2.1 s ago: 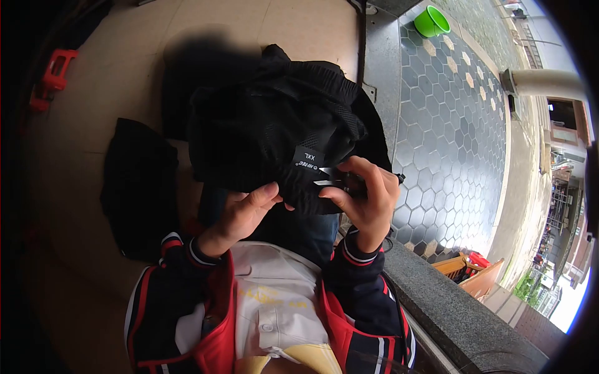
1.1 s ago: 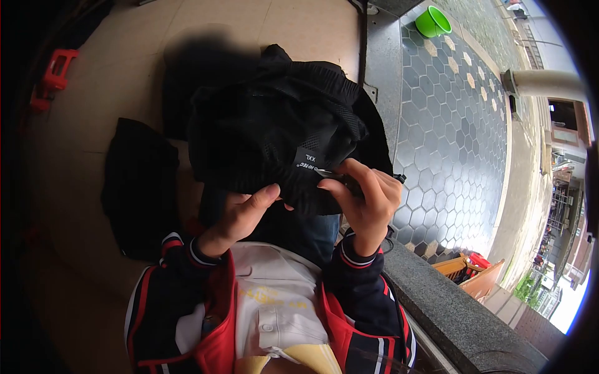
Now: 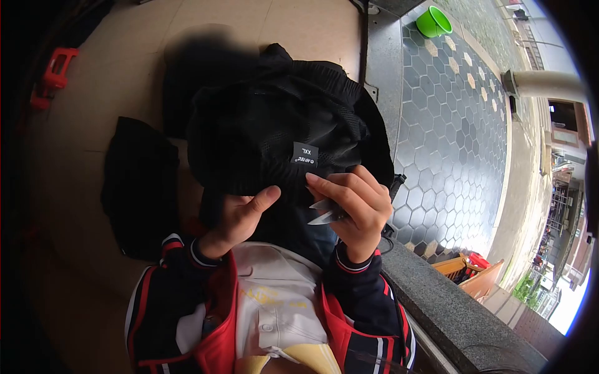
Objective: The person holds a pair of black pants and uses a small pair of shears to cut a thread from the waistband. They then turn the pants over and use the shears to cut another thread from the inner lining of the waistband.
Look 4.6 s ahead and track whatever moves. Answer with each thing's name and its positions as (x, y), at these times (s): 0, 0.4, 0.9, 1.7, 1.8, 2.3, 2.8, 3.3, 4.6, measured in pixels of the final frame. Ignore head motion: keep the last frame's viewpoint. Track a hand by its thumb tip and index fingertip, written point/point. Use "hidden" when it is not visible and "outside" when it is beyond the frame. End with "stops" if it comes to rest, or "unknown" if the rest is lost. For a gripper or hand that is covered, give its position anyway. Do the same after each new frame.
small black thread shears: (331, 211) (316, 205) (373, 189) (329, 185) (328, 186) (338, 186) (325, 185) (322, 186) (337, 202)
left hand: (273, 190)/(279, 169) (274, 189)/(275, 165) (271, 189)/(274, 168) (273, 189)/(282, 166) (275, 188)/(282, 165) (273, 190)/(279, 169) (277, 187)/(284, 166) (280, 188)/(287, 165) (283, 191)/(292, 168)
right hand: (318, 196)/(313, 174) (320, 196)/(318, 171) (353, 206)/(375, 167) (309, 196)/(337, 175) (309, 195)/(336, 178) (314, 198)/(342, 173) (304, 200)/(331, 176) (304, 199)/(329, 179) (322, 184)/(333, 179)

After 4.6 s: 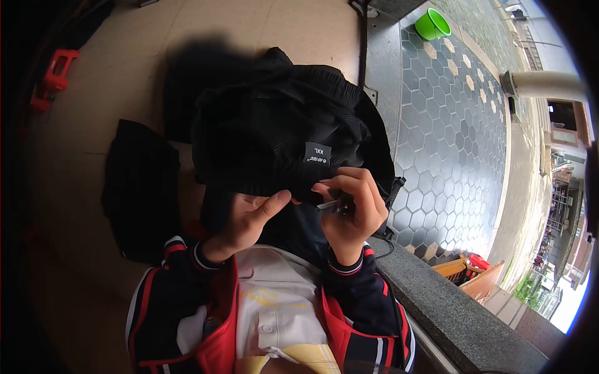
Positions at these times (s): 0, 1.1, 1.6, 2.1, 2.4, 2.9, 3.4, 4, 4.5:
small black thread shears: (337, 204) (331, 186) (330, 185) (327, 188) (363, 191) (329, 203) (389, 201) (331, 200) (396, 179)
right hand: (323, 187)/(333, 182) (306, 201)/(334, 173) (308, 197)/(334, 173) (310, 195)/(334, 178) (324, 194)/(353, 170) (302, 184)/(317, 180) (372, 177)/(383, 186) (317, 188)/(324, 175) (379, 171)/(384, 167)

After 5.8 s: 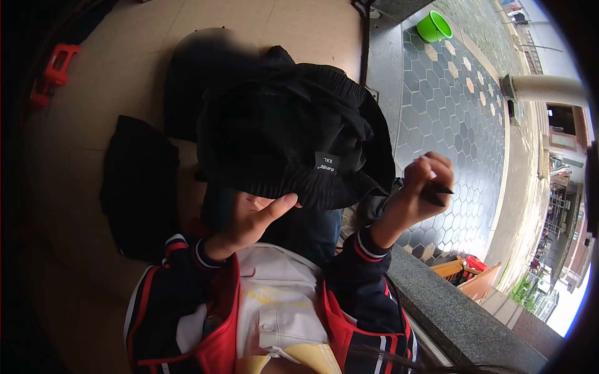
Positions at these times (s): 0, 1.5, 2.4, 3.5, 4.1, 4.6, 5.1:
black pants: (290, 133) (289, 131) (292, 135) (268, 142) outside (263, 322) (301, 163)
small black thread shears: (434, 193) (361, 182) (352, 220) (361, 212) outside outside (441, 240)
left hand: (291, 200)/(291, 171) (287, 198)/(291, 174) (299, 201)/(300, 181) (275, 201)/(278, 187) outside (268, 308)/(286, 203) (318, 176)/(320, 158)
right hand: (410, 157)/(416, 160) (321, 180)/(331, 164) (325, 186)/(331, 187) (323, 197)/(326, 195) outside (382, 358)/outside (461, 303)/(450, 180)

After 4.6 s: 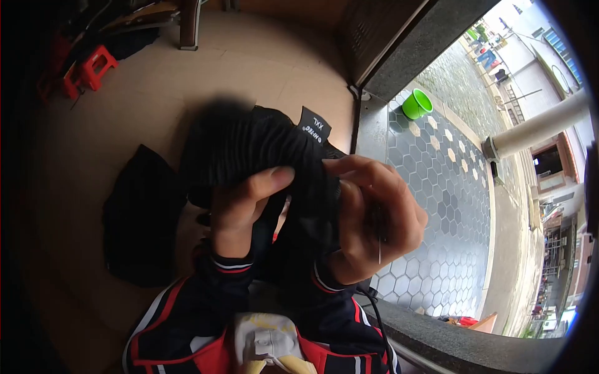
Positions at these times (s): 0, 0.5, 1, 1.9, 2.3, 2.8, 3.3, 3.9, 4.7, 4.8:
black pants: (276, 154) (296, 148) (294, 136) (297, 142) (299, 137) (300, 135) (300, 136) (303, 135) (307, 133) (309, 126)
small black thread shears: (378, 228) (374, 177) (346, 160) (342, 160) (341, 159) (376, 154) (356, 177) (351, 173) (370, 175) (352, 175)
left hand: (273, 177)/(291, 133) (304, 155)/(306, 147) (304, 156)/(301, 142) (305, 171)/(305, 147) (310, 156)/(309, 141) (314, 154)/(306, 149) (321, 149)/(316, 142) (321, 150)/(318, 141) (300, 139)/(310, 128) (301, 138)/(313, 130)
right hand: (331, 176)/(352, 171) (388, 189)/(382, 160) (326, 166)/(347, 147) (323, 170)/(347, 149) (325, 165)/(347, 149) (345, 151)/(371, 140) (331, 157)/(337, 142) (335, 156)/(339, 145) (338, 155)/(352, 145) (317, 164)/(336, 136)

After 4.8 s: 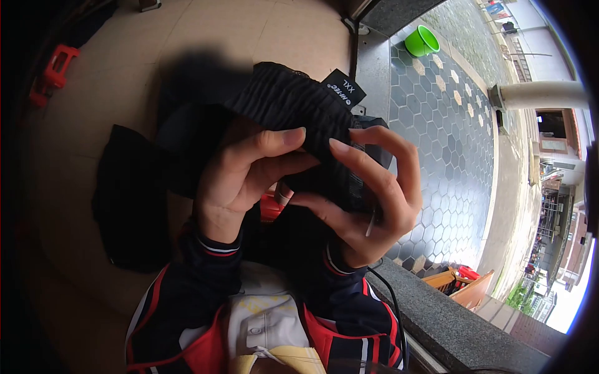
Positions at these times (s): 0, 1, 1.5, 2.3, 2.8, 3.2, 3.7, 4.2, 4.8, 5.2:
black pants: (295, 114) (305, 159) (302, 161) (293, 156) (296, 160) (299, 162) (297, 160) (295, 159) (295, 153) (296, 154)
small black thread shears: (373, 215) (395, 168) (429, 159) (404, 183) (361, 166) (375, 165) (358, 166) (366, 168) (373, 177) (376, 193)
left hand: (284, 136)/(303, 111) (308, 188)/(305, 165) (287, 130)/(299, 139) (309, 207)/(308, 119) (319, 190)/(317, 128) (320, 197)/(313, 124) (322, 198)/(316, 126) (319, 195)/(309, 122) (301, 196)/(296, 114) (305, 195)/(294, 121)
right hand: (315, 185)/(346, 141) (341, 156)/(358, 159) (420, 124)/(412, 142) (359, 150)/(370, 139) (320, 159)/(328, 160) (339, 149)/(346, 149) (324, 158)/(331, 154) (336, 153)/(341, 151) (338, 162)/(346, 157) (319, 185)/(338, 171)

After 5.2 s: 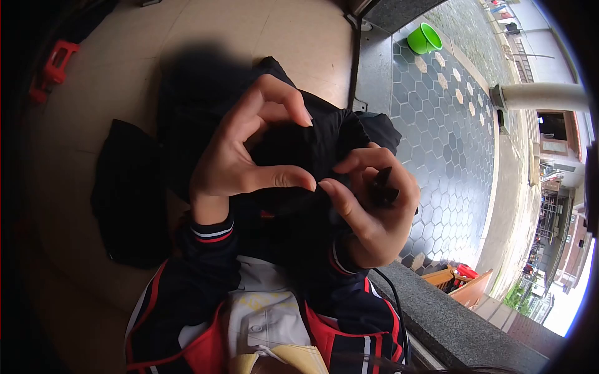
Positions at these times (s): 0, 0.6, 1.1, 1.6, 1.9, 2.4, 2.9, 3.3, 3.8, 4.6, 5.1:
black pants: (301, 148) (302, 152) (301, 156) (299, 155) (300, 150) (301, 151) (302, 145) (306, 140) (307, 140) (296, 134) (299, 134)
small black thread shears: (382, 189) (375, 171) (379, 171) (389, 174) (383, 185) (389, 181) (399, 182) (387, 187) (350, 156) (342, 160) (344, 166)
left hand: (309, 190)/(300, 114) (328, 180)/(310, 139) (326, 188)/(303, 139) (322, 185)/(301, 130) (322, 179)/(303, 128) (324, 178)/(304, 125) (317, 172)/(306, 113) (304, 171)/(302, 96) (301, 160)/(304, 81) (311, 170)/(316, 97) (311, 172)/(318, 100)
right hand: (324, 180)/(344, 166) (339, 160)/(346, 155) (344, 155)/(349, 153) (347, 152)/(359, 137) (323, 169)/(340, 145) (347, 157)/(354, 157) (367, 155)/(370, 156) (428, 221)/(389, 136) (325, 169)/(364, 138) (311, 173)/(365, 139) (315, 173)/(366, 144)

